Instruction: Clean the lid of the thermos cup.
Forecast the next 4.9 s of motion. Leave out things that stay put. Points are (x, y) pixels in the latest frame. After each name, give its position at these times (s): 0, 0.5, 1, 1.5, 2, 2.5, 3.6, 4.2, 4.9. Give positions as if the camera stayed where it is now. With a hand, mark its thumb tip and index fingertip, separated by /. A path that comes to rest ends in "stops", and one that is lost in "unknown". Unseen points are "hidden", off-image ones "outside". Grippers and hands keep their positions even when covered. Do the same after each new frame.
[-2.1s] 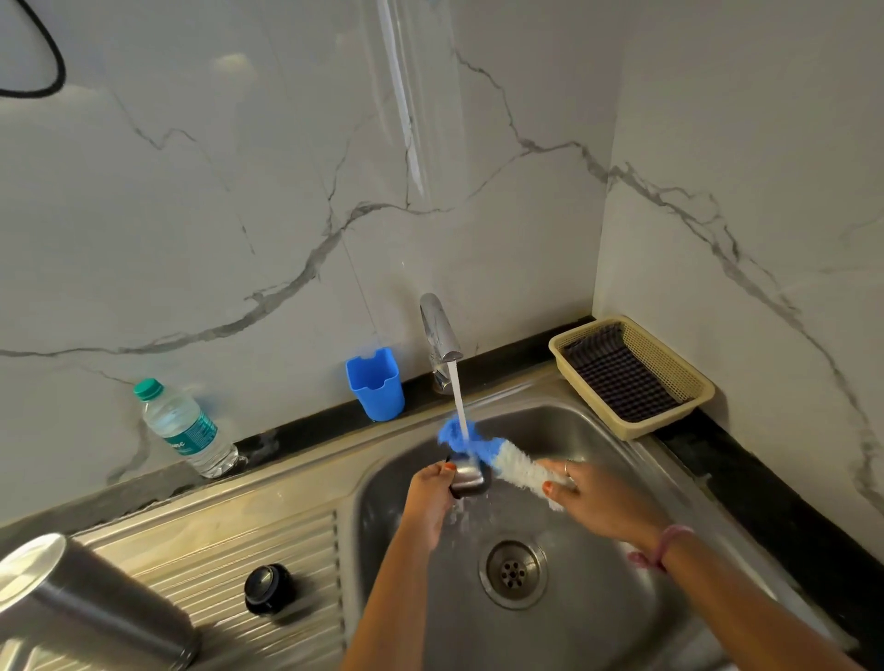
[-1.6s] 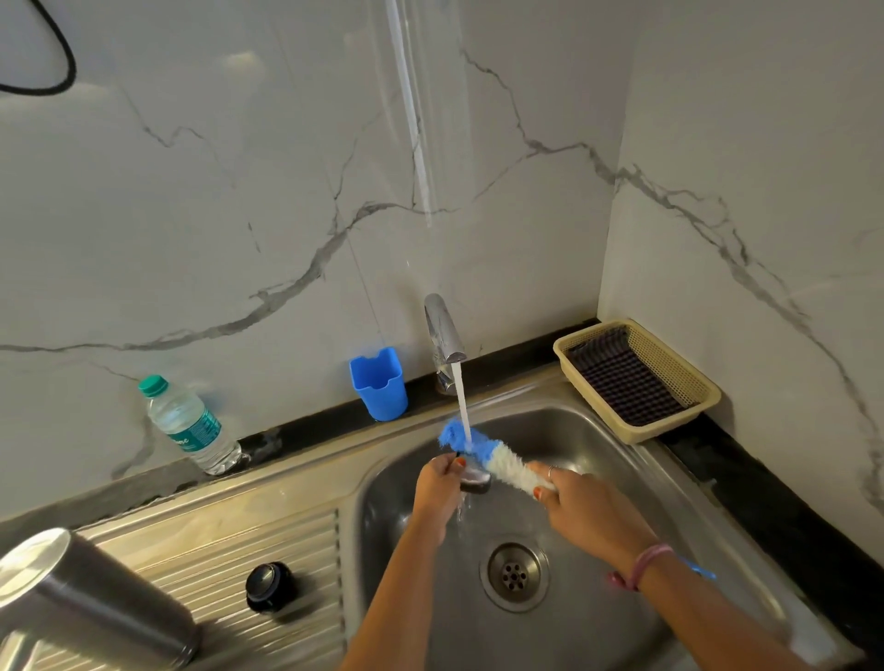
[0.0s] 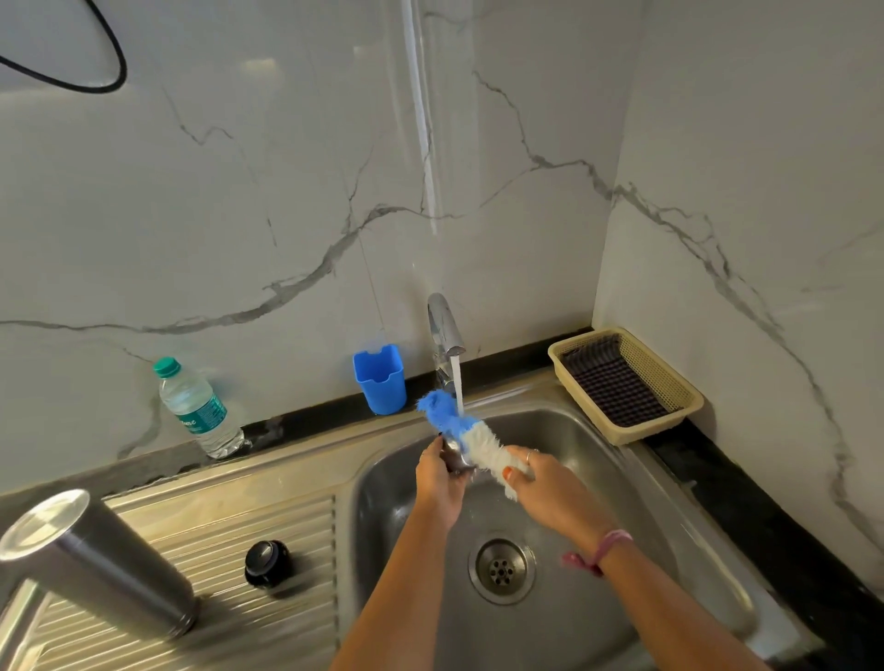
steel thermos cup lid: (454, 454) (456, 443) (452, 442) (457, 445) (456, 445) (441, 442) (455, 451) (453, 465) (470, 470)
blue and white bottle brush: (501, 463) (508, 460) (500, 469) (520, 483) (535, 477) (517, 488) (543, 467) (518, 461) (536, 477)
left hand: (446, 444)/(458, 439) (439, 425)/(460, 429) (442, 428)/(463, 426) (450, 439)/(473, 437) (444, 437)/(468, 443) (430, 437)/(452, 436) (450, 433)/(458, 443) (460, 443)/(458, 450) (470, 447)/(473, 456)
right hand: (507, 465)/(504, 442) (512, 461)/(510, 440) (508, 478)/(507, 451) (525, 494)/(527, 467) (542, 485)/(537, 466) (525, 499)/(521, 478) (548, 463)/(540, 449) (536, 459)/(502, 435) (546, 478)/(524, 453)

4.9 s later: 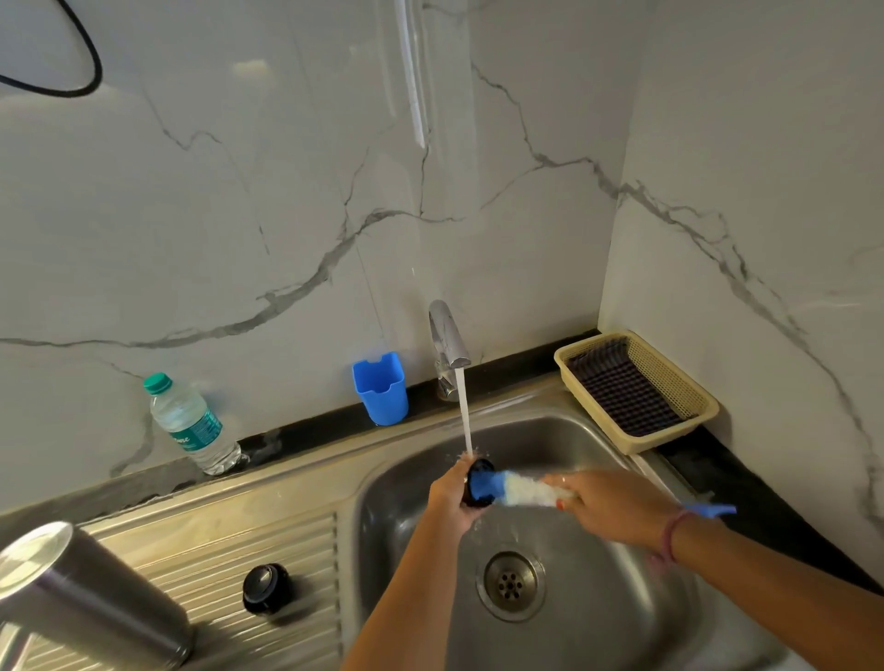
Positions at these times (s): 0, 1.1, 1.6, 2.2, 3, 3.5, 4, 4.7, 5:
steel thermos cup lid: (477, 483) (443, 435) (446, 412) (465, 415) (445, 500) (434, 525) (396, 568) (294, 656) outside
blue and white bottle brush: (547, 493) (599, 463) (601, 470) (589, 478) (562, 492) (535, 484) (502, 517) (459, 588) (447, 594)
left hand: (476, 459)/(479, 468) (464, 448)/(430, 407) (461, 440)/(441, 381) (486, 438)/(447, 393) (485, 515)/(433, 482) (475, 540)/(417, 506) (439, 587)/(384, 541) outside/(282, 616) outside/(243, 651)
right hand: (557, 493)/(533, 467) (605, 468)/(595, 441) (607, 478)/(602, 452) (595, 483)/(586, 442) (579, 496)/(577, 472) (551, 485)/(548, 499) (516, 524)/(514, 519) (469, 599)/(476, 603) (457, 602)/(465, 611)

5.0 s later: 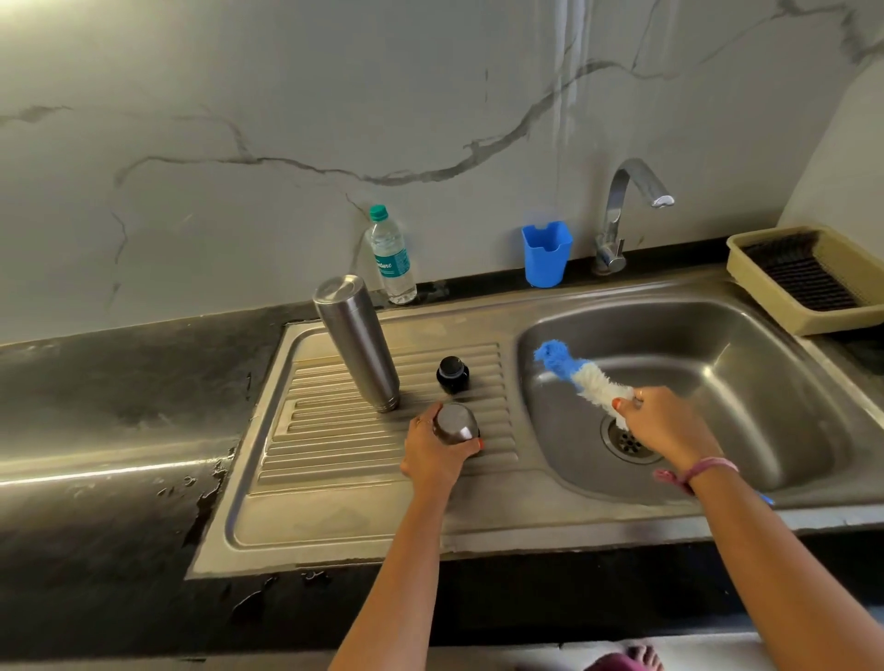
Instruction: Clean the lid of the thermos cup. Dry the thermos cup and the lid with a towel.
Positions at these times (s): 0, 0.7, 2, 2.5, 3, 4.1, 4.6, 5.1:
blue and white bottle brush: (608, 396) (617, 364) (659, 351) (664, 346) (738, 264) (684, 353) (658, 353) (608, 302)
left hand: (485, 441)/(440, 405) (481, 426)/(430, 387) (659, 372)/(640, 371) (694, 359)/(685, 352) (636, 382)/(626, 368) (569, 391)/(567, 380) (615, 376)/(590, 326) (617, 337)/(594, 323)
right hand: (619, 399)/(620, 412) (638, 386)/(632, 365) (681, 377)/(676, 374) (707, 391)/(698, 402) (804, 315)/(781, 325) (751, 360)/(754, 379) (718, 333)/(711, 333) (734, 209)/(750, 187)

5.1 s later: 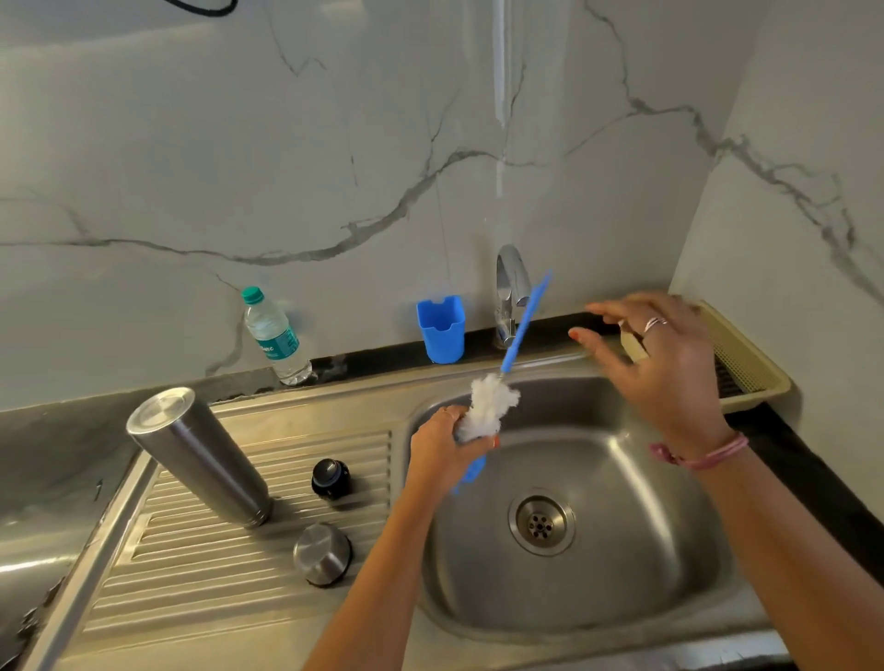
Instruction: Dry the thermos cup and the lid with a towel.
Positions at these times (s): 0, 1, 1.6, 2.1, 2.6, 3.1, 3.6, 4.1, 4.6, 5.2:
blue and white bottle brush: (490, 396) (454, 223) (441, 257) (444, 270) stops
purple checkered towel: (724, 376) (724, 376) (724, 376) (724, 376) (724, 376) (724, 376) (724, 376) (724, 376) (724, 376) (711, 351)
left hand: (497, 438)/(476, 420) (434, 393)/(415, 380) (426, 418)/(421, 406) (428, 427)/(426, 415) (432, 420)/(430, 411) (459, 422)/(461, 409) (547, 438)/(551, 426) (647, 394)/(652, 382) (661, 373)/(657, 365) (659, 376)/(661, 365)
right hand: (574, 331)/(590, 306) (451, 186)/(467, 169) (433, 229)/(444, 215) (441, 242)/(448, 234) (454, 219)/(466, 209) (529, 244)/(527, 238) (697, 391)/(691, 386) (753, 359)/(748, 365) (702, 355)/(703, 363) (695, 330)/(701, 334)

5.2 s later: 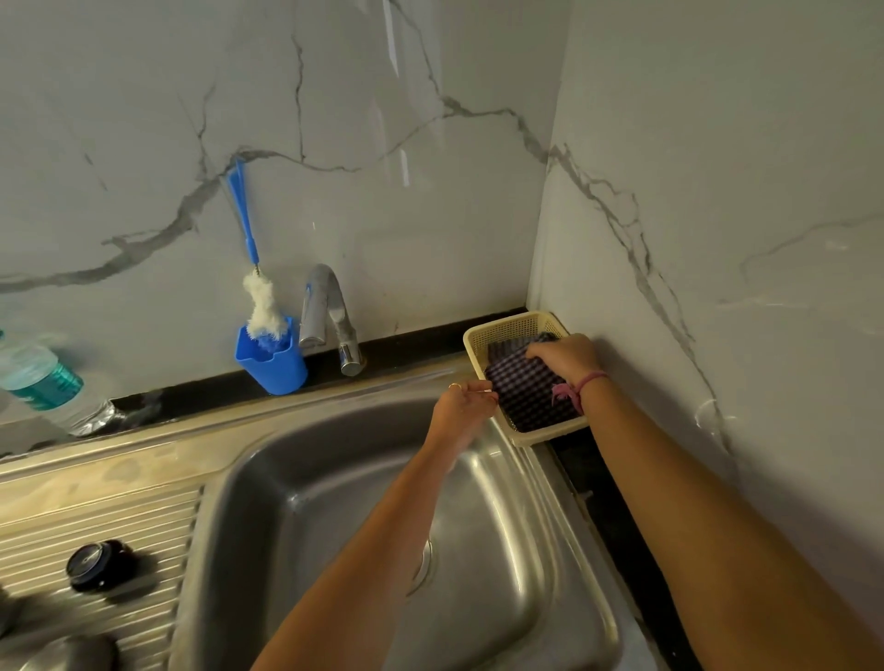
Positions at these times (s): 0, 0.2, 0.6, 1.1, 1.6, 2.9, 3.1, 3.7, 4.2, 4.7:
purple checkered towel: (530, 382) (533, 362) (509, 409) (404, 553) (289, 571) (31, 621) (57, 618) (73, 592) (97, 593) (165, 563)
left hand: (493, 404)/(494, 392) (488, 392)/(494, 385) (427, 347)/(469, 380) (369, 517)/(371, 491) (268, 586)/(260, 493) (49, 537)/(72, 519) (59, 555)/(81, 532) outside outside outside
right hand: (530, 351)/(540, 353) (534, 322)/(542, 333) (495, 333)/(500, 343) (407, 491)/(410, 486) (315, 567)/(349, 499) (61, 593)/(130, 545) (87, 609)/(132, 566) (123, 572)/(135, 541) (145, 577)/(153, 554) (209, 554)/(210, 535)

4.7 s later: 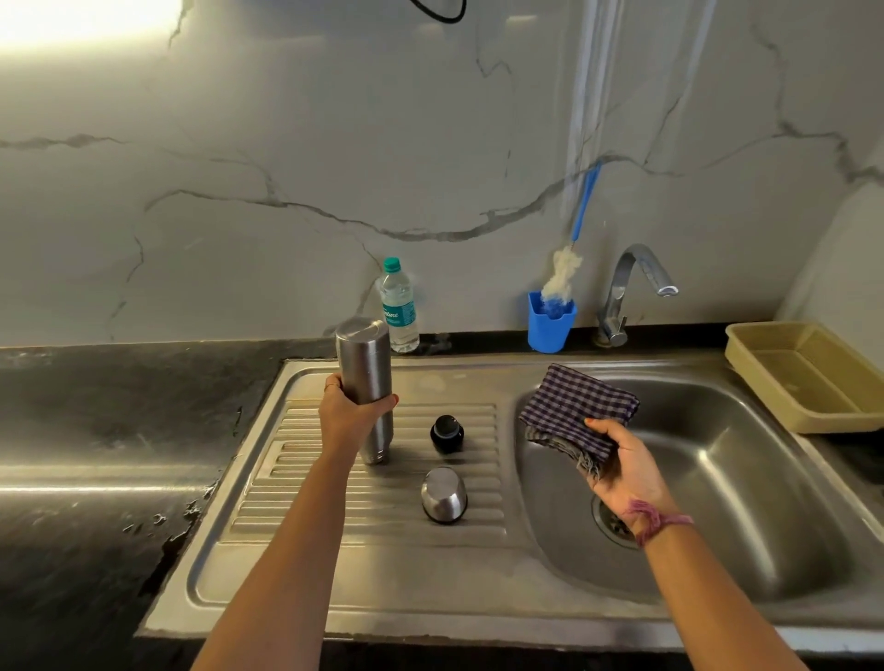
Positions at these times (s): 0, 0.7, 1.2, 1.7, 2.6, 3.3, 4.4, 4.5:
purple checkered towel: (576, 414) (668, 409) (744, 309) (776, 336) (741, 336) (696, 313) (648, 399) (653, 415)
steel thermos body: (366, 389) (537, 326) (658, 386) (685, 407) (659, 395) (635, 387) (569, 343) (575, 342)
left hand: (399, 402)/(359, 380) (566, 359)/(521, 310) (689, 421)/(640, 367) (721, 443)/(668, 383) (694, 429)/(647, 371) (670, 412)/(642, 372) (603, 341)/(567, 335) (603, 340)/(572, 334)
right hand: (584, 423)/(576, 415) (679, 415)/(662, 399) (751, 324)/(728, 297) (800, 343)/(749, 313) (764, 346)/(726, 308) (697, 335)/(673, 313) (662, 387)/(627, 360) (670, 403)/(633, 377)

